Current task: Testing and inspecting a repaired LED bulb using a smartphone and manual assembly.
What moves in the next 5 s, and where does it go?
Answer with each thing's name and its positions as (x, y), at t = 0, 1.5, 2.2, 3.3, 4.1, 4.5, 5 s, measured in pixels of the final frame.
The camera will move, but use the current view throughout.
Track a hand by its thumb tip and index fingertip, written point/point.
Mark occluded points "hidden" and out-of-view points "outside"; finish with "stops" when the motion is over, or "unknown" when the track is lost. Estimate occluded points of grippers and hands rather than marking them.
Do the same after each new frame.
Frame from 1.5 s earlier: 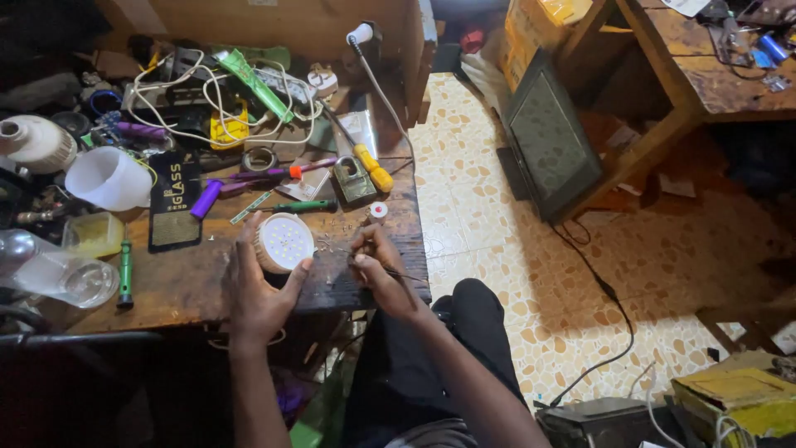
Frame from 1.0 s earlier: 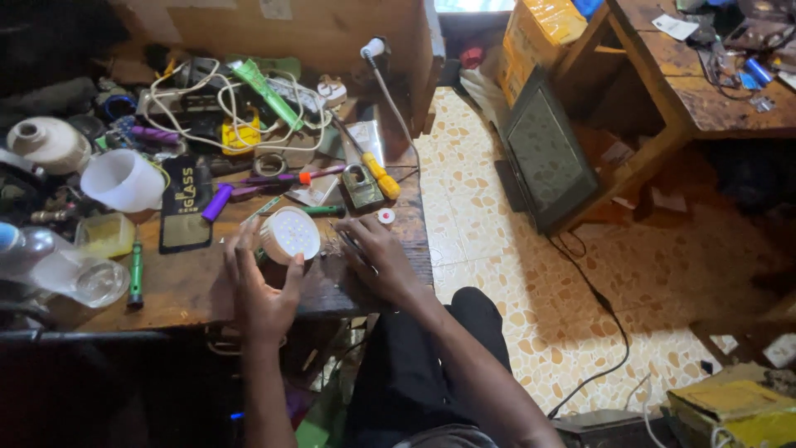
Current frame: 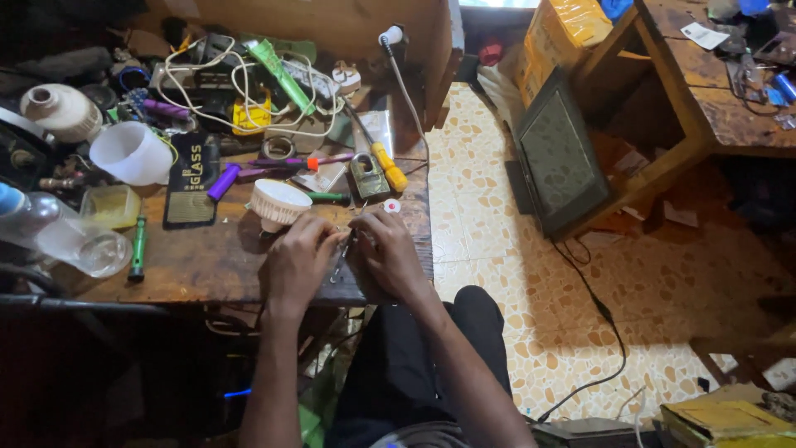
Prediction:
left hand: (347, 236)/(333, 238) (346, 236)/(336, 232) (347, 230)/(337, 225) (330, 220)/(325, 227) (314, 221)/(331, 211) (308, 215)/(328, 201) (314, 230)/(330, 220)

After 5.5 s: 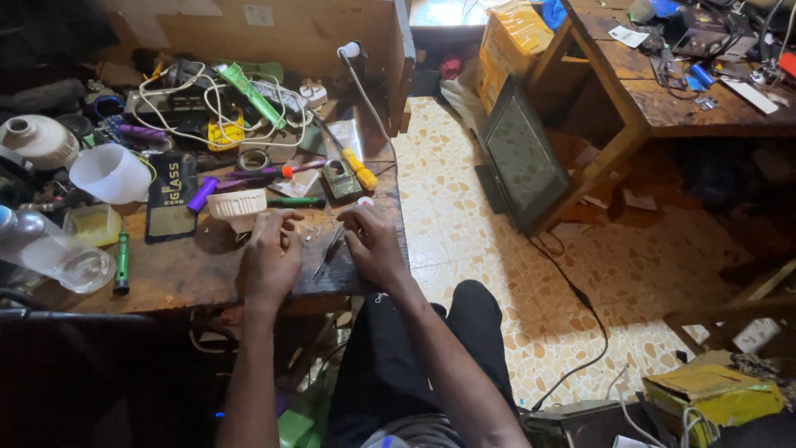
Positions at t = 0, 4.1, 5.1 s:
left hand: (294, 234)/(300, 221) outside outside
right hand: (349, 231)/(337, 223) outside outside

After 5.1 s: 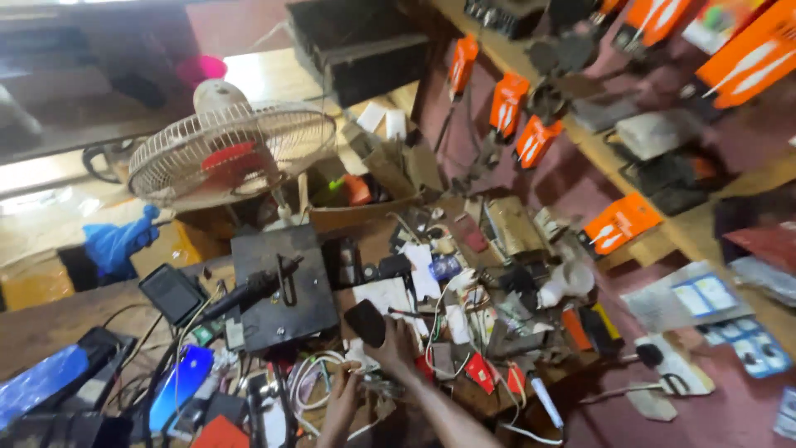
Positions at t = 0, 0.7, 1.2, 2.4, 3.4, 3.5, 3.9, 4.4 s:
black touchscreen smartphone: (367, 324) (392, 378) (404, 399) (412, 385) (415, 387) (416, 387) (412, 382) (413, 389)
left hand: (357, 373)/(359, 371) (364, 358)/(370, 337) (377, 365)/(382, 348) (389, 367)/(388, 345) stops
right hand: (366, 349)/(382, 320) (397, 372)/(396, 344) (408, 365)/(411, 344) (417, 342)/(400, 334) (413, 339)/(393, 340) (413, 338)/(394, 340) (406, 344)/(393, 335) (406, 363)/(395, 337)

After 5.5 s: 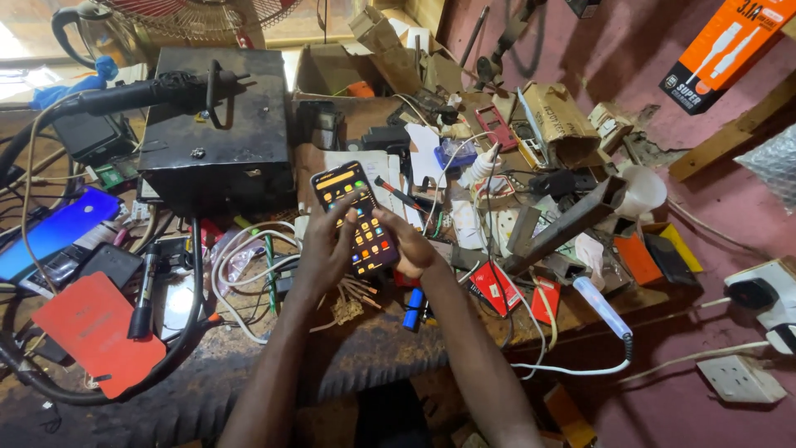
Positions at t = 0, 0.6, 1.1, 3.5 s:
black touchscreen smartphone: (354, 218) (365, 211) (366, 209) (375, 206)
left hand: (347, 211)/(359, 188) (333, 212)/(341, 227) (346, 217)/(349, 248) outside/(12, 443)
right hand: (373, 214)/(355, 206) (379, 214)/(364, 195) (379, 215)/(369, 189) outside

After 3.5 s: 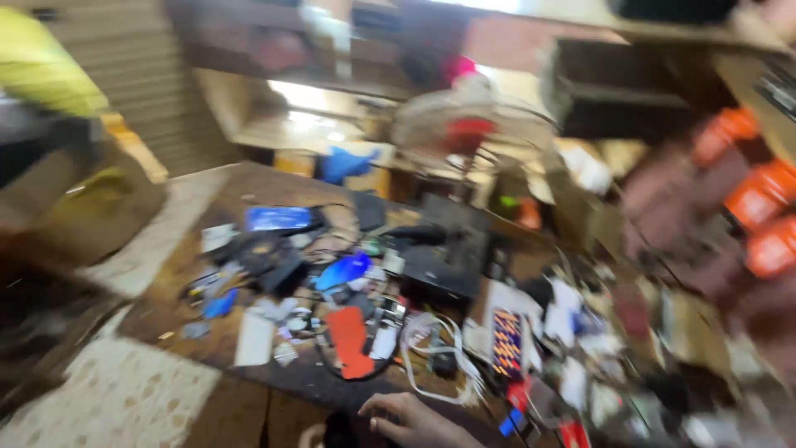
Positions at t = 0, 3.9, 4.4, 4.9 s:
right hand: (372, 422)/(359, 418) outside outside outside

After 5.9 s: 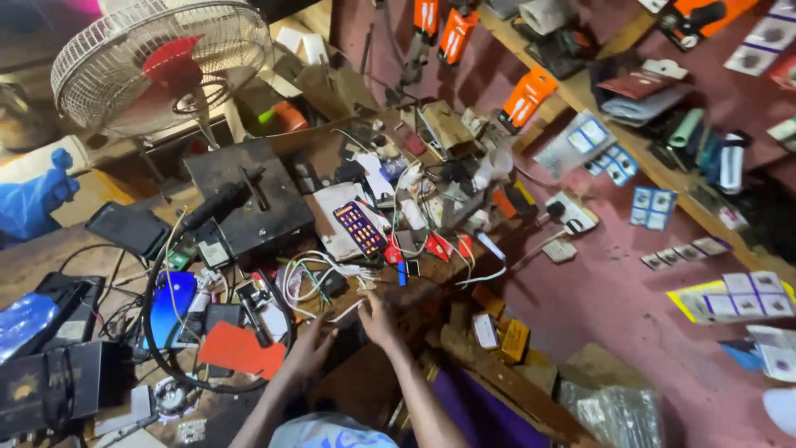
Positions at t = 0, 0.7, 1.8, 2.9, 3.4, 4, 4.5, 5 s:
black touchscreen smartphone: (359, 228) (363, 218) (371, 240) hidden hidden hidden hidden hidden
left hand: (336, 332)/(333, 312) (355, 251)/(351, 239) (244, 376)/(255, 342) unknown
right hand: (363, 306)/(357, 295) (360, 236)/(375, 209) (255, 331)/(231, 311) outside unknown

